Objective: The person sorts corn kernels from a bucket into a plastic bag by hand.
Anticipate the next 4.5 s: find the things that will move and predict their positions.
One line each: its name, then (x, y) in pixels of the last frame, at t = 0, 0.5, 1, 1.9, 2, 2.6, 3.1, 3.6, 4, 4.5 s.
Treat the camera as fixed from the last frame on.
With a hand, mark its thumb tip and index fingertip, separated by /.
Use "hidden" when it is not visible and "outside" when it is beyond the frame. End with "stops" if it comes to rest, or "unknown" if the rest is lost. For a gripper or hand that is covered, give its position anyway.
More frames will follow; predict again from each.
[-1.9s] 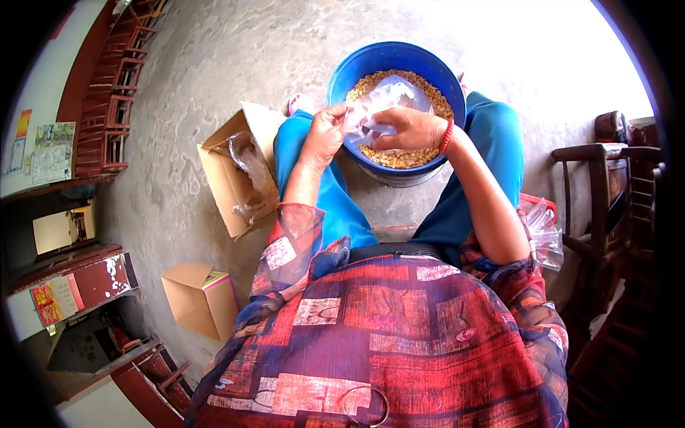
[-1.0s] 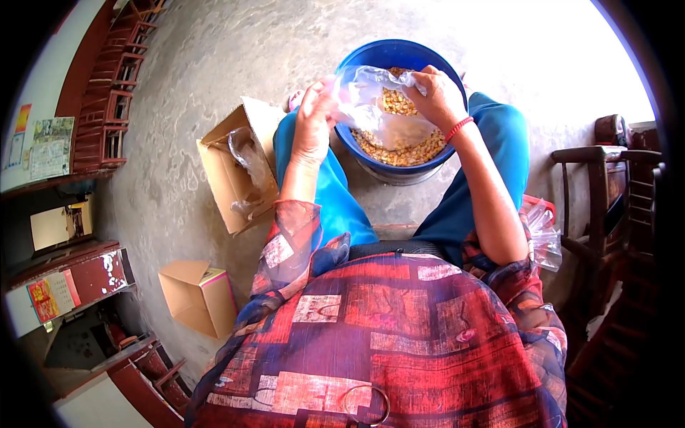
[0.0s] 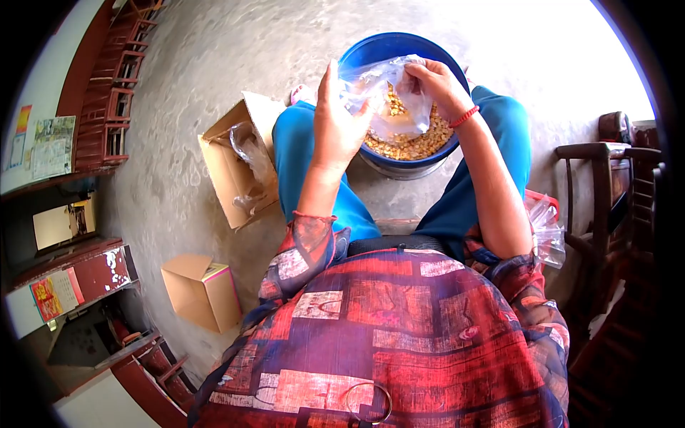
clear plastic bag of corn kernels: (392, 97) (400, 99) (400, 101) (388, 76) (387, 78) (392, 76) (400, 72) (400, 75) (404, 77) (407, 73)
left hand: (376, 101)/(332, 66) (370, 91)/(372, 83) (374, 100)/(374, 89) (349, 62)/(364, 65) (356, 65)/(371, 72) (375, 63)/(379, 63) (360, 58)/(375, 66) (358, 59)/(370, 68) (364, 62)/(374, 77) (363, 63)/(376, 74)
right hand: (406, 66)/(404, 77) (408, 62)/(400, 70) (414, 72)/(410, 75) (419, 21)/(426, 3) (405, 52)/(393, 34) (418, 69)/(414, 55) (402, 105)/(403, 113) (405, 140)/(408, 136) (386, 150)/(390, 149) (372, 107)/(379, 123)

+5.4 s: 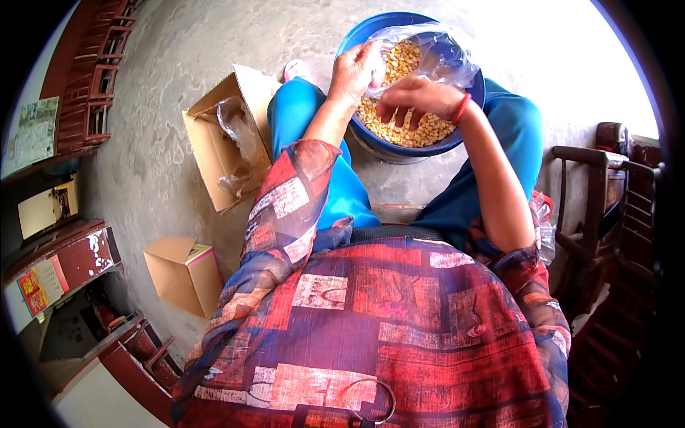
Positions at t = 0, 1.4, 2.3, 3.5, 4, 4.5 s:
right hand: (386, 98)/(384, 113) (391, 75)/(393, 91) (393, 123)/(405, 132) (415, 106)/(413, 112) (405, 141)/(406, 135) (395, 127)/(400, 132)

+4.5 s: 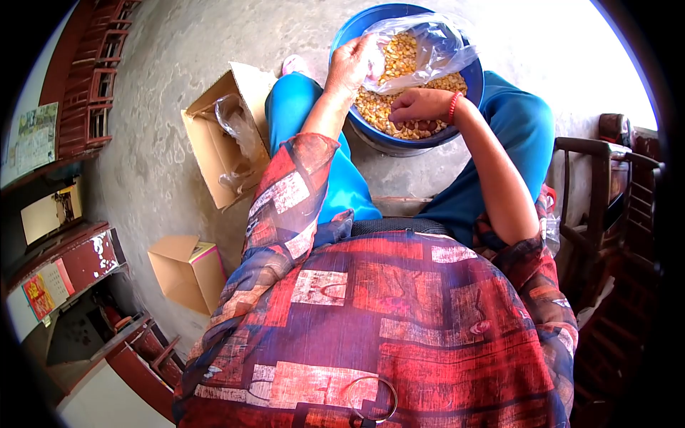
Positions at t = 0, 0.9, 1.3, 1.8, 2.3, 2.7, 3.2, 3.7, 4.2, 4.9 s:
right hand: (393, 119)/(398, 124) (401, 62)/(391, 75) (399, 123)/(393, 113) (382, 125)/(388, 125) (385, 119)/(396, 126) (415, 35)/(402, 41) (387, 92)/(384, 104) (389, 130)/(393, 130) (376, 109)/(379, 121) (414, 42)/(403, 45)

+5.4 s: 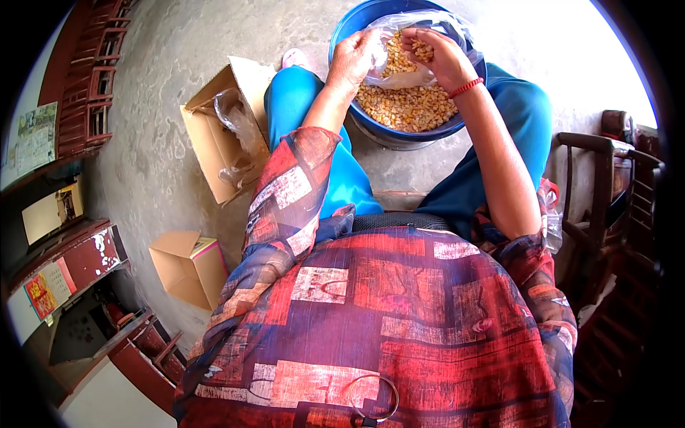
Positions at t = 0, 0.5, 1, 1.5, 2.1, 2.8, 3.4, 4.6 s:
clear plastic bag of corn kernels: (410, 49) (419, 44) (419, 48) (418, 50) (409, 45) (395, 60) (389, 64) (405, 68)
left hand: (373, 30)/(386, 38) (375, 32)/(385, 37) (382, 46)/(388, 52) (379, 48)/(385, 52) (388, 57)/(385, 55) (391, 108)/(393, 106) (390, 119)/(395, 107) (387, 109)/(389, 100)
right hand: (421, 32)/(405, 31) (391, 92)/(390, 102) (400, 105)/(397, 100) (395, 129)/(396, 126) (390, 87)/(387, 92) (411, 90)/(418, 89) (401, 98)/(421, 83) (438, 95)/(437, 79)

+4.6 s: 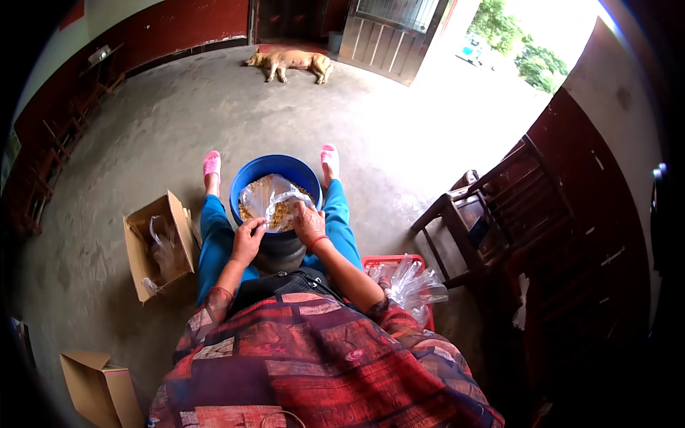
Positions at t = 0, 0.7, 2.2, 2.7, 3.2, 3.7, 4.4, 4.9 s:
clear plastic bag of corn kernels: (274, 202) (268, 204) (262, 206) (260, 206) (263, 208) (269, 211) stops
left hand: (264, 228)/(265, 223) (244, 232)/(241, 226) (223, 225)/(226, 234) (232, 228)/(236, 226) (286, 250)/(280, 225) (160, 260)/(152, 228) (128, 425)/(100, 425) unknown
right hand: (297, 219)/(296, 209) (297, 215)/(297, 203) (291, 221)/(296, 225) (297, 214)/(297, 224) (282, 234)/(277, 235) (287, 240)/(285, 242) stops

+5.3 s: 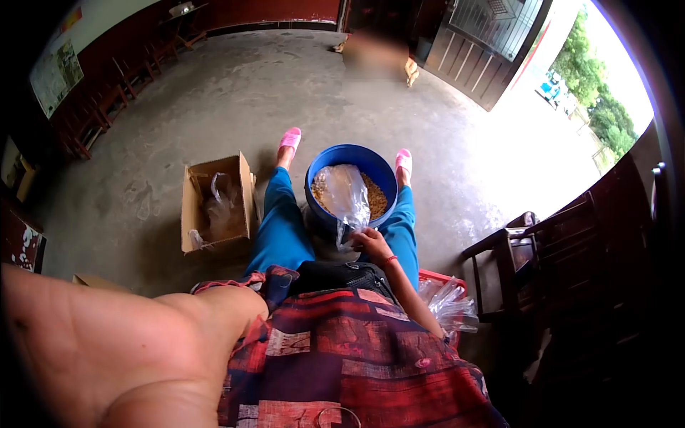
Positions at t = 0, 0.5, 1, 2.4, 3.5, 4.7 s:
clear plastic bag of corn kernels: (345, 197) (349, 189) (343, 190) (350, 196) (348, 177) (350, 201)
left hand: (144, 407)/(85, 423) (320, 130)/(322, 87) (344, 217)/(343, 211) (308, 196)/(320, 197) (321, 158)/(328, 132) (313, 181)/(307, 186)
right hand: (355, 232)/(351, 235) (366, 202)/(360, 197) (358, 205)/(355, 193) (383, 213)/(373, 211) (397, 170)/(403, 144) (395, 201)/(393, 178)

